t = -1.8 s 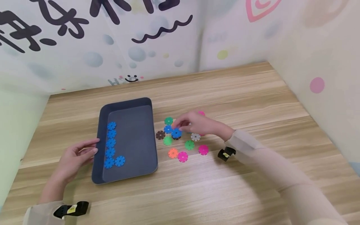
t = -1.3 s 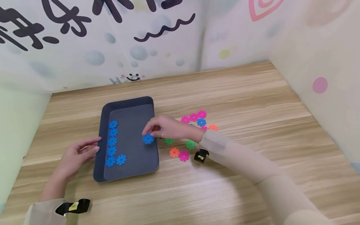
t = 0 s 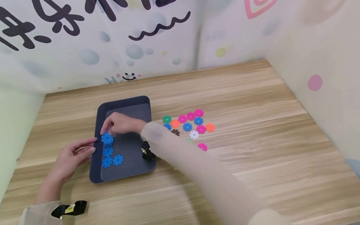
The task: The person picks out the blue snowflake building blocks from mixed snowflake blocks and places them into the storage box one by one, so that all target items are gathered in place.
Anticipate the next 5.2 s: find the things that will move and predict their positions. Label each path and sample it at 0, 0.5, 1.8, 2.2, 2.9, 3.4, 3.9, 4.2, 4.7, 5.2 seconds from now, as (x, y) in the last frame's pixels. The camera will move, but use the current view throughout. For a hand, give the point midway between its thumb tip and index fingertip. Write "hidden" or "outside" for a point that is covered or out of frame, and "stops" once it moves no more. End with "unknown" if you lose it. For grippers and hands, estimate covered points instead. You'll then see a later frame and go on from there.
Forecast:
blue snowflake block: (107, 138) (113, 143) (118, 149) stops
right hand: (107, 133) (113, 138) (115, 144) (109, 138) (118, 128) (142, 118) (175, 113) (191, 114) (201, 120) (199, 121)

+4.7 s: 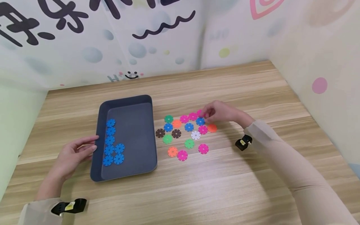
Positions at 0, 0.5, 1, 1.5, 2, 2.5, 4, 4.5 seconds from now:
blue snowflake block: (200, 121) (200, 121) (200, 121) (200, 121) (200, 121) (200, 121) (192, 117) (163, 122)
right hand: (203, 121) (201, 122) (200, 122) (200, 122) (200, 122) (201, 121) (191, 115) (162, 120)

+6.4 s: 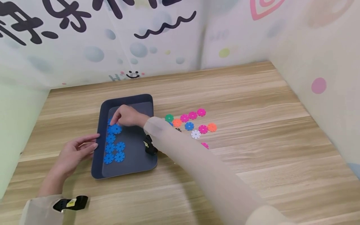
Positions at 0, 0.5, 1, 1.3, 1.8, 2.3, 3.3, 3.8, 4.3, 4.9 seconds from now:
blue snowflake block: (116, 129) (120, 135) stops
right hand: (115, 124) (120, 130) (121, 131) (120, 131) (118, 128) (120, 120) (180, 120) (189, 123) (189, 126) (187, 127)

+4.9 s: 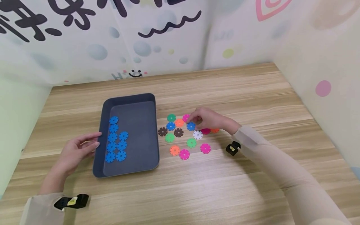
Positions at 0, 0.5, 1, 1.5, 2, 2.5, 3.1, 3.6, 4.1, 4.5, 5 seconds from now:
blue snowflake block: (191, 126) (191, 126) (191, 126) (192, 126) (193, 124) (190, 123) (165, 124) (139, 122) (119, 116) (118, 117) (124, 123)
right hand: (190, 127) (191, 128) (191, 127) (192, 127) (192, 125) (188, 122) (163, 121) (136, 118) (115, 111) (118, 112) (124, 119)

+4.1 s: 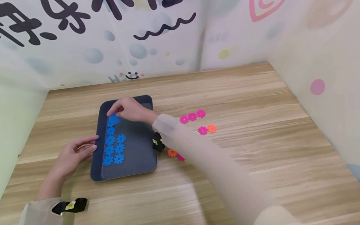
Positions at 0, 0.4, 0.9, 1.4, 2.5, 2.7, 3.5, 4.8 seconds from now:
blue snowflake block: (115, 119) (114, 120) (121, 126) (121, 128) stops
right hand: (112, 114) (115, 115) (121, 121) (121, 123) (117, 117) (113, 113) (134, 105) (166, 127)

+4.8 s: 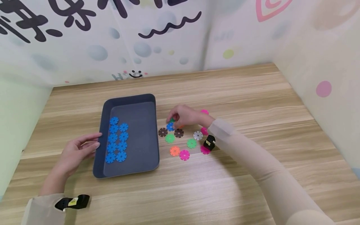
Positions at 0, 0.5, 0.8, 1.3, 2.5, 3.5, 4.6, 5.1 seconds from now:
blue snowflake block: (170, 127) (170, 127) (170, 126) (170, 126) (168, 126) (143, 122) (124, 116) (125, 118)
right hand: (169, 126) (169, 126) (170, 127) (170, 126) (165, 122) (139, 118) (123, 112) (125, 113)

